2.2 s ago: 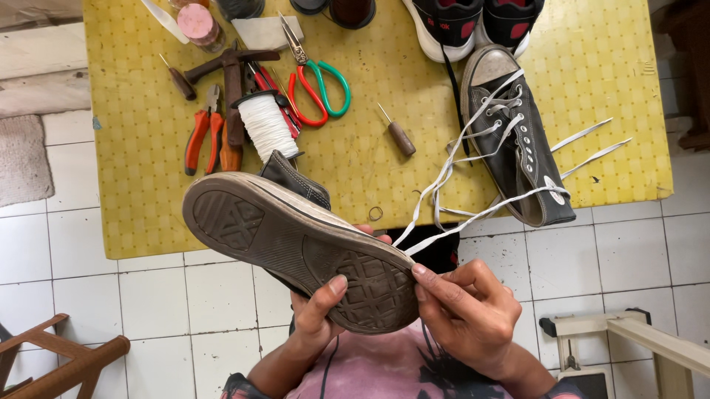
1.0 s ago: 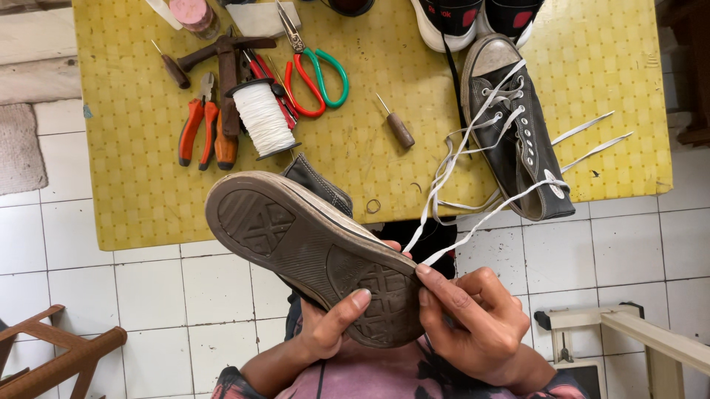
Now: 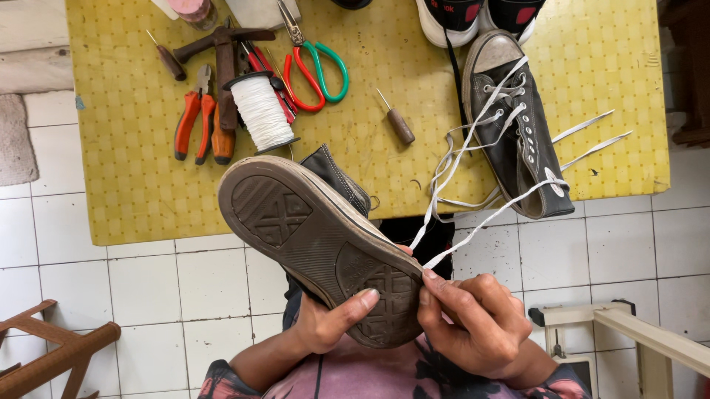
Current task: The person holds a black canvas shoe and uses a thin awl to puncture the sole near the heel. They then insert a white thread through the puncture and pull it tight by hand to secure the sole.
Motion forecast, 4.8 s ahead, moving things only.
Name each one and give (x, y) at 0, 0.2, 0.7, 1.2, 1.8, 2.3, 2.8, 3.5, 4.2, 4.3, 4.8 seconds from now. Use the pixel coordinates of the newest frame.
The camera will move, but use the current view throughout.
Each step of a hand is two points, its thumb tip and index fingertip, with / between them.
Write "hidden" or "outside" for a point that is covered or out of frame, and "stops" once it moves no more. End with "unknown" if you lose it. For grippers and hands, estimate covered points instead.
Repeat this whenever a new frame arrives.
black canvas high-top shoe: (322, 248) (323, 249) (326, 251) (332, 251) (334, 250) (340, 247) (344, 245) (351, 245) stops
left hand: (379, 298)/(400, 261) (380, 298)/(401, 263) (385, 305)/(399, 272) (388, 307)/(405, 277) (388, 305)/(391, 289) (389, 304)/(391, 288) (394, 303)/(396, 284) (402, 306)/(405, 290) (406, 305)/(396, 314) (409, 304)/(400, 311) (416, 304)/(408, 311)

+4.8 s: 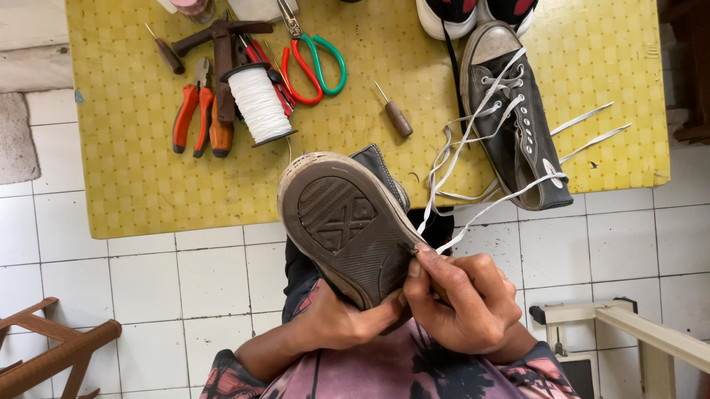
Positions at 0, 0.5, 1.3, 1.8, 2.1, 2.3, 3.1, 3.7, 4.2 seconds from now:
black canvas high-top shoe: (352, 236) (352, 234) (356, 234) (343, 225) (364, 233) (364, 233) (351, 236) (343, 244) (350, 246)
thin awl with wooden handle: (434, 280) (434, 281) (437, 284) (431, 260) (443, 235) (440, 239) (465, 256) (455, 240) (460, 241)
left hand: (414, 294)/(406, 300) (413, 296)/(412, 291) (410, 300)/(400, 304) (358, 255)/(364, 212) (371, 257)/(375, 222) (399, 251)/(394, 206) (355, 257)/(380, 223) (333, 261)/(369, 233) (330, 246)/(376, 229)
right hand: (426, 264)/(426, 259) (426, 260)/(425, 257) (423, 262)/(426, 258) (406, 251)/(408, 231) (401, 247)/(417, 212) (405, 227)/(410, 226) (432, 247)/(457, 263) (457, 243)/(450, 243) (429, 243)/(444, 246)

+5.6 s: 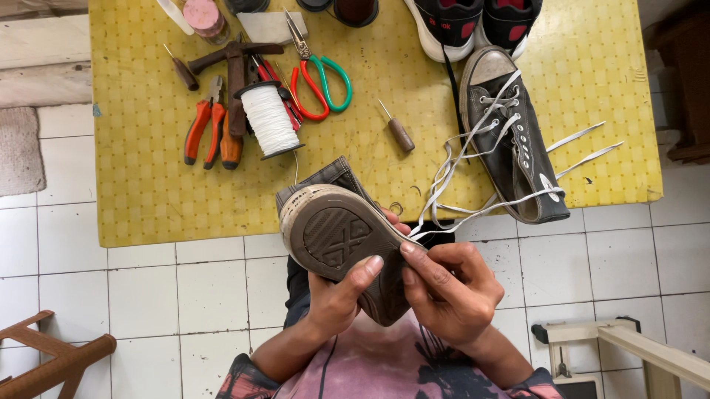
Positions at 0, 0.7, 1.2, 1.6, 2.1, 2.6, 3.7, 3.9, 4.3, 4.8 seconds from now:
black canvas high-top shoe: (348, 242) (356, 247) (350, 249) (353, 249) (353, 252) (353, 254) (356, 259) (348, 252) (346, 250) (350, 255)
left hand: (378, 266)/(384, 228) (397, 272)/(403, 243) (389, 277)/(398, 245) (398, 274)/(408, 247) (400, 283)/(410, 252) (396, 287)/(393, 268) (398, 292)/(388, 269) (392, 282)/(388, 267) (390, 280)/(389, 256) (392, 292)/(389, 272)
right hand: (411, 269)/(410, 251) (418, 263)/(420, 263) (413, 269)/(416, 259) (417, 267)/(419, 261) (418, 269)/(421, 267) (418, 270)/(421, 269) (415, 275)/(421, 269) (407, 265)/(410, 257) (405, 265)/(408, 256) (414, 268)/(418, 264)

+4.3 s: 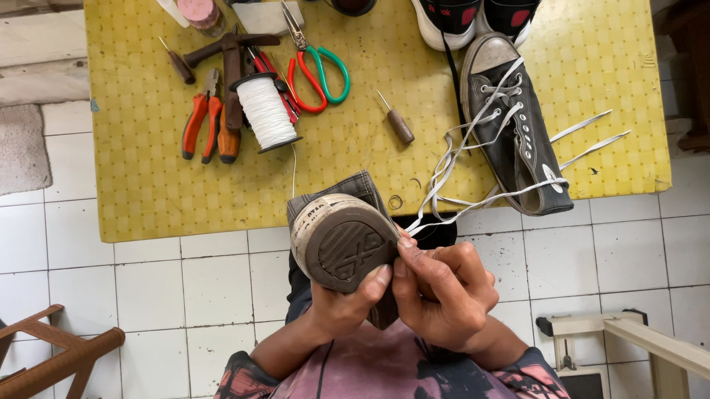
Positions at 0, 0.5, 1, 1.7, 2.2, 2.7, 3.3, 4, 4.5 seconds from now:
black canvas high-top shoe: (345, 244) (349, 249) (351, 251) (354, 254) (357, 254) (359, 254) (360, 256) (361, 260) (361, 263)
left hand: (390, 274)/(389, 250) (393, 286)/(389, 266) (392, 288)/(385, 264) (383, 290)/(396, 277) (387, 295)/(390, 275) (393, 293)/(385, 265) (389, 296)/(390, 258) (383, 303)/(389, 256) (376, 308)/(380, 249)
right hand: (404, 258)/(407, 250) (413, 262)/(417, 258) (411, 263)/(414, 256) (411, 267)/(417, 257) (412, 267)/(417, 255) (413, 262)/(416, 250) (412, 263)/(414, 253) (413, 265)/(416, 258) (417, 266)/(414, 260)

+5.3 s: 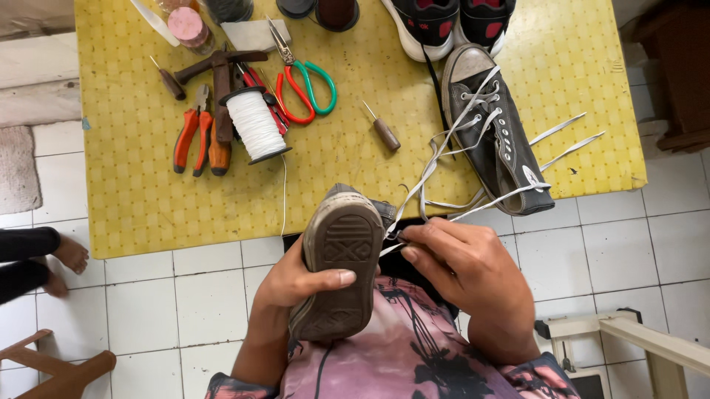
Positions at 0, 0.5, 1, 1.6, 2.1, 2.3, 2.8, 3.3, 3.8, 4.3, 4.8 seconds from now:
black canvas high-top shoe: (341, 263) (352, 273) (350, 264) (318, 235) (296, 231) (290, 235) (287, 231) (303, 233) (305, 239) (305, 243) (310, 244)
thin awl with wooden handle: (419, 248) (422, 237) (423, 222) (425, 219) (401, 230) (405, 235) (408, 227) (396, 254) (388, 245) (388, 255) (390, 247)
left hand: (360, 290)/(360, 239) (366, 280)/(384, 243) (332, 227)/(365, 231) (337, 226)/(351, 208) (359, 233)/(354, 202) (380, 240)/(346, 211) (359, 238)/(346, 208) (359, 242)/(372, 252) (375, 250)/(373, 274) (365, 261)/(379, 292) (374, 262)/(381, 294)
right hand: (413, 249)/(402, 240) (382, 274)/(380, 206) (394, 234)/(386, 193) (416, 217)/(405, 181) (373, 224)/(381, 181) (379, 224)/(387, 238) (419, 228)/(399, 191) (403, 237)/(396, 186) (389, 239)/(394, 189) (396, 235)/(387, 185) (397, 240)/(394, 187)

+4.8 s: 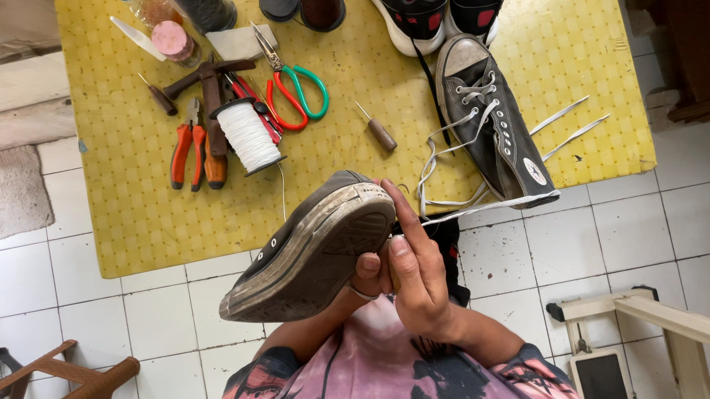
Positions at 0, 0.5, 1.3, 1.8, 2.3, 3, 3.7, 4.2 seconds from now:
black canvas high-top shoe: (313, 249) (319, 263) (322, 258) (319, 255) (315, 256) (310, 257) (304, 254) (294, 255)
thin awl with wooden handle: (392, 253) (402, 262) (403, 264) (406, 259) hidden hidden hidden hidden
left hand: (378, 264)/(388, 295) (395, 269)/(401, 284) (386, 274)/(397, 296) (390, 279)/(398, 276) (382, 282)/(408, 255) (385, 272)/(394, 240) stops
right hand: (398, 246)/(392, 191) (409, 244)/(398, 191) (412, 248)/(403, 197) (414, 247)/(406, 196) (418, 246)/(411, 198) (420, 244)/(412, 195) (429, 244)/(421, 197) (427, 244)/(418, 204)

